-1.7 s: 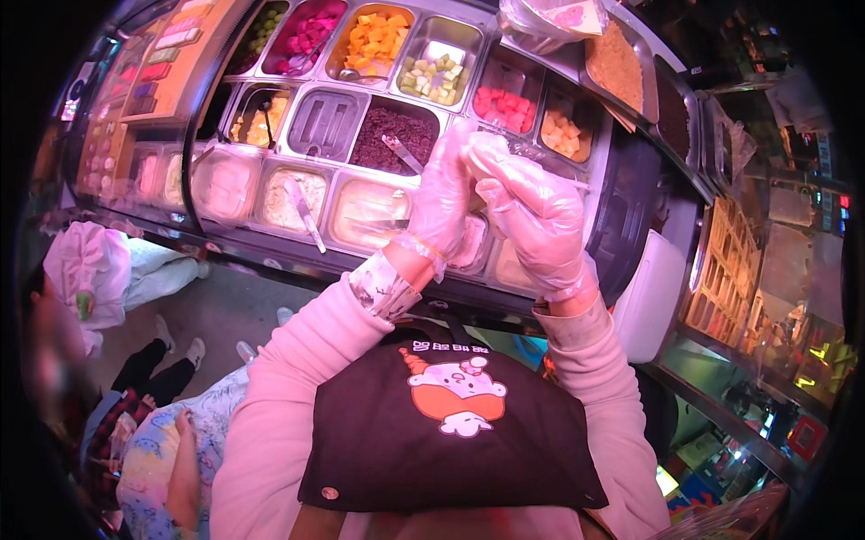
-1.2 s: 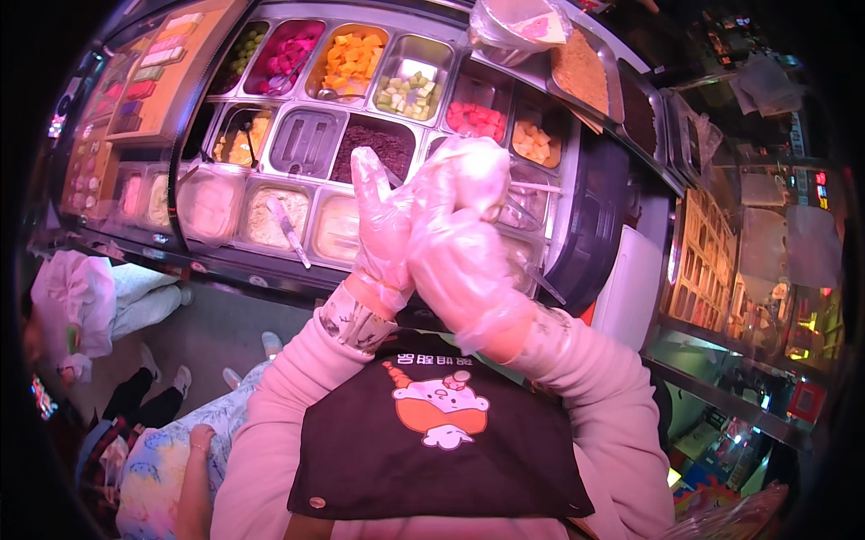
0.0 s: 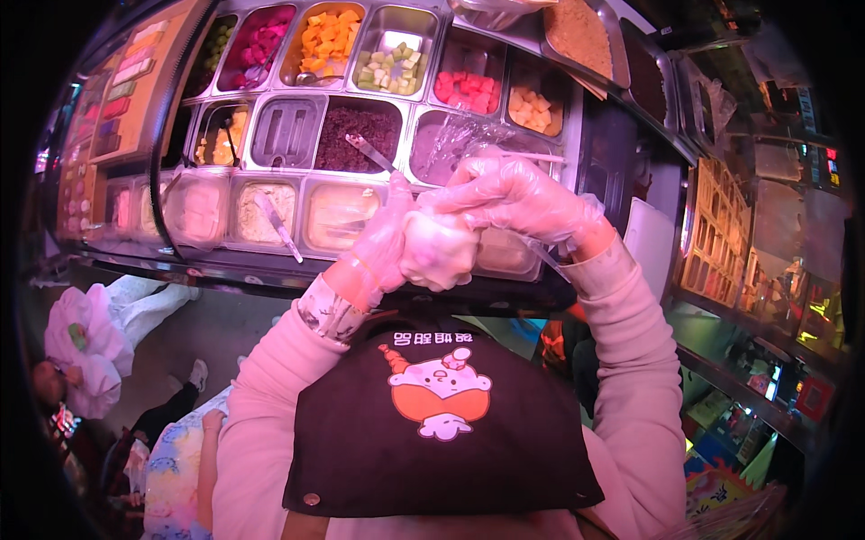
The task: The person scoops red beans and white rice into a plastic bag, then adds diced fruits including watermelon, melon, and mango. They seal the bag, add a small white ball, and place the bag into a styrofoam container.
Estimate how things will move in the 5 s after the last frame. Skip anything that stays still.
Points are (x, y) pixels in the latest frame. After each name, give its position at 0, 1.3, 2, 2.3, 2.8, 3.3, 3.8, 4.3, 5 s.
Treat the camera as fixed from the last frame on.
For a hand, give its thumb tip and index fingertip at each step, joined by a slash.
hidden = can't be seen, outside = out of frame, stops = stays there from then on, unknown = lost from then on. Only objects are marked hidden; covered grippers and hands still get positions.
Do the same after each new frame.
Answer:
filled mochi dough ball: (438, 250) (452, 157) (393, 223) (407, 202) (414, 248) (400, 256) (455, 225) (348, 247) (358, 243)
left hand: (389, 173)/(462, 204) (423, 125)/(440, 123) (377, 177)/(400, 179) (289, 176)/(399, 173) (393, 211)/(404, 190) (310, 199)/(427, 189) (307, 199)/(407, 155) (290, 209)/(362, 182) (310, 207)/(386, 183)
right hand: (463, 226)/(432, 208) (503, 114)/(478, 94) (421, 242)/(400, 205) (466, 208)/(452, 152) (475, 223)/(463, 176) (404, 261)/(373, 210) (496, 214)/(466, 158) (387, 228)/(382, 204) (404, 210)/(390, 179)

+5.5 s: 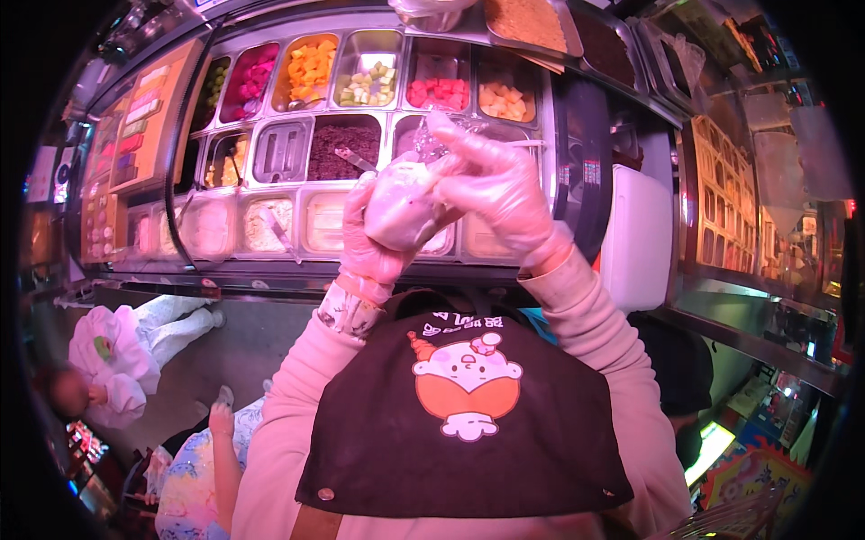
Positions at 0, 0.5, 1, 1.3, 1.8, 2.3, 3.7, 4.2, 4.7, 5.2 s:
filled mochi dough ball: (404, 205) (440, 194) (451, 169) (448, 163) (438, 154) (450, 156) hidden (604, 49) stops
left hand: (362, 175)/(413, 155) (414, 170)/(448, 154) (436, 149)/(453, 139) (427, 140)/(447, 136) (413, 142)/(438, 138) (408, 132)/(455, 126) (627, 29)/(612, 25) (635, 16)/(609, 4) (661, 53)/(659, 36) (656, 106)/(651, 102)
right hand: (445, 189)/(433, 135) (472, 169)/(454, 156) (480, 126)/(477, 125) (469, 114)/(470, 101) (448, 156)/(433, 124) (442, 213)/(420, 174) (708, 98)/(689, 89) (673, 56)/(679, 64) (727, 61)/(728, 60) (714, 133)/(700, 139)

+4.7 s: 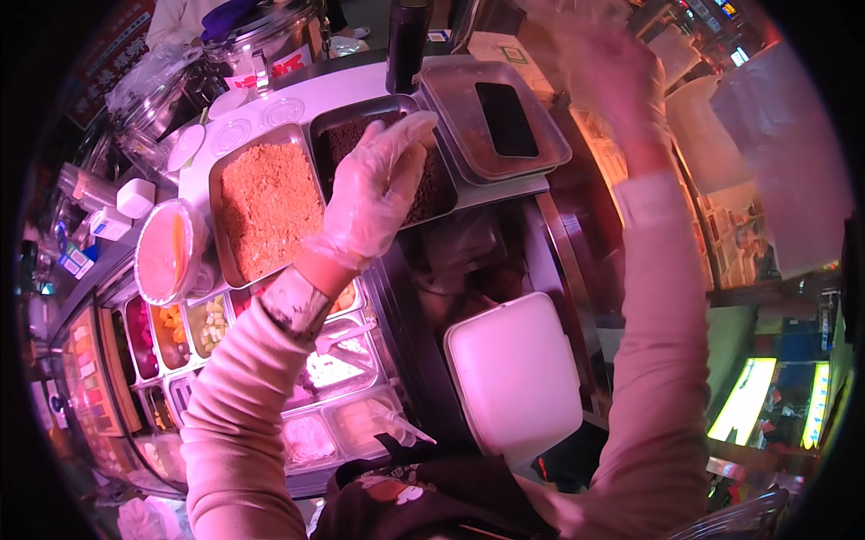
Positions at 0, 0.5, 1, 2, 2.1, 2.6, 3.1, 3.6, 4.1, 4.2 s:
left hand: (425, 155)/(421, 114) (424, 291)/(424, 273) (396, 353)/(431, 367) (348, 356)/(350, 357) (368, 373)/(369, 374) (309, 353)/(320, 317) (266, 340)/(322, 295) (403, 407)/(417, 380) (469, 441)/(483, 442) (504, 459)/(518, 448)
right hand: (571, 49)/(575, 43) (551, 264)/(530, 282) (551, 360)/(528, 360) (435, 380)/(480, 330) (408, 385)/(425, 349) (364, 407)/(372, 413) (331, 458)/(330, 453) (489, 408)/(490, 369) (549, 442)/(547, 438) (546, 421)/(534, 421)

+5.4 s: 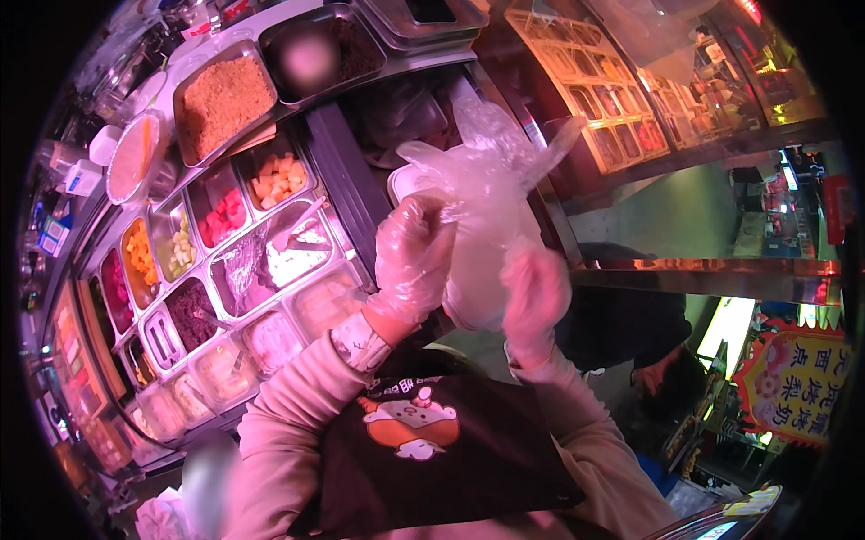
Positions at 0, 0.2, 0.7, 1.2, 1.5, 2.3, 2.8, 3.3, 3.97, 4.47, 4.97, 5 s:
filled mochi dough ball: (307, 59) (307, 59) (307, 59) (307, 59) (307, 59) (307, 59) (307, 59) (307, 55) (312, 39) stops
left hand: (449, 215)/(443, 214) (459, 234)/(451, 233) (456, 224)/(429, 210) (401, 231)/(395, 228) (399, 209)/(386, 213) (282, 69)/(280, 68) (299, 53)/(304, 44) (300, 84)/(300, 77) (321, 87)/(313, 78) (317, 83)/(314, 80) (288, 42)/(296, 43) (290, 42)/(296, 43)
right hand: (507, 258)/(505, 248) (469, 250)/(470, 227) (458, 195)/(444, 182) (440, 154)/(414, 130) (404, 92)/(360, 95) (322, 45)/(328, 45) (315, 32)/(316, 32) (310, 81)/(327, 43) (349, 76)/(361, 50) (336, 72)/(340, 70) (332, 21)/(338, 29) (333, 17)/(339, 24)

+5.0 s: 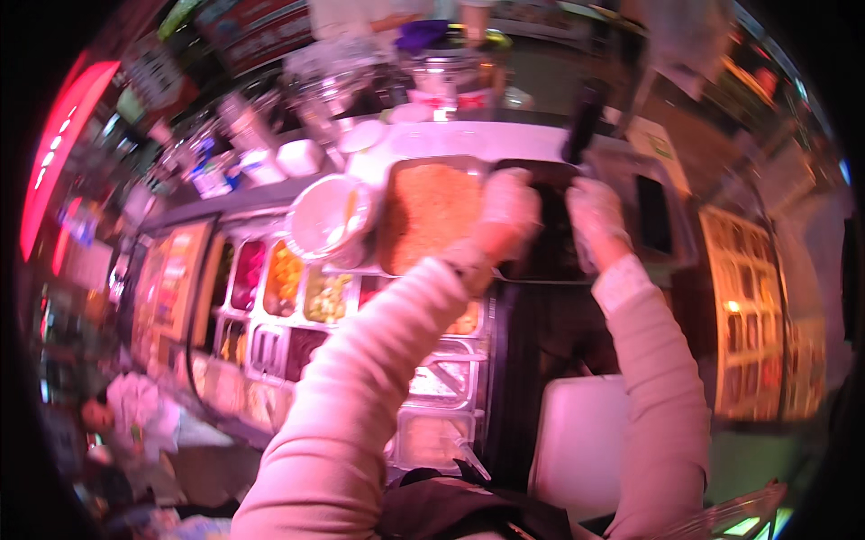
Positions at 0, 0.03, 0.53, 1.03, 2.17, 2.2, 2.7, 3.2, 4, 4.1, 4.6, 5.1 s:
left hand: (525, 184)/(531, 190) (527, 185)/(531, 188) (548, 177)/(545, 183) (535, 186)/(532, 185) (523, 181)/(532, 206) (523, 181)/(528, 206) (540, 170)/(542, 176) (548, 192)/(547, 195) (534, 179)/(530, 181) (537, 178)/(535, 183) (531, 187)/(525, 182) (537, 169)/(543, 169)
right hand: (572, 187)/(573, 195) (574, 183)/(576, 191) (555, 179)/(554, 182) (570, 185)/(576, 188) (560, 211)/(554, 209) (563, 207)/(561, 205) (550, 188)/(557, 181) (555, 189)/(544, 199) (538, 168)/(536, 178) (547, 174)/(542, 178) (567, 214)/(564, 217) (583, 178)/(570, 183)

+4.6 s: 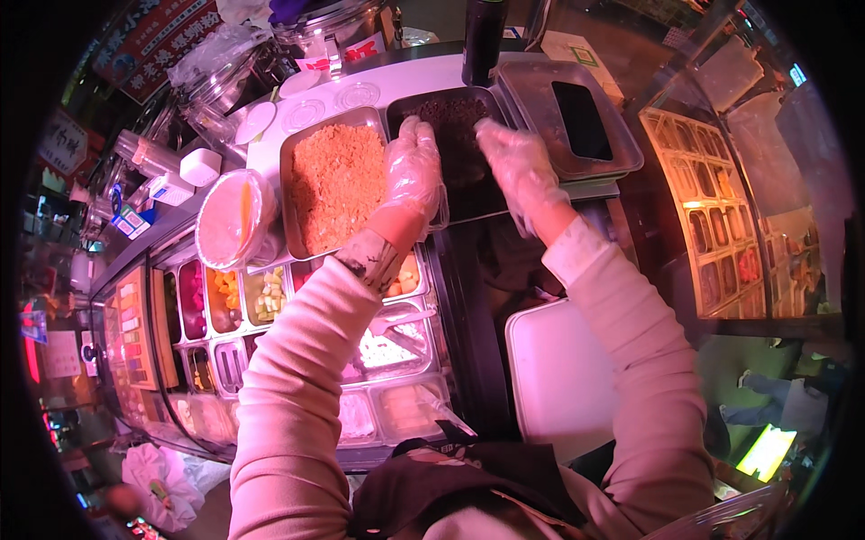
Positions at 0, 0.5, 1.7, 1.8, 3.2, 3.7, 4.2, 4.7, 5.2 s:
filled mochi dough ball: (459, 155) (464, 146) (459, 164) (463, 164) hidden (478, 131) (496, 129) (377, 117) (521, 141)
left hand: (431, 125)/(425, 121) (431, 104)/(441, 102) (435, 126)/(446, 135) (438, 122)/(445, 130) (453, 125)/(458, 127) (449, 106)/(448, 83) (479, 93)/(484, 103) (347, 82)/(347, 91) (457, 74)/(462, 91)
right hand: (479, 143)/(478, 148) (488, 101)/(475, 109) (459, 106)/(463, 127) (465, 105)/(469, 124) (460, 123)/(459, 125) (500, 108)/(475, 101) (504, 99)/(483, 98) (383, 89)/(364, 86) (540, 128)/(521, 116)

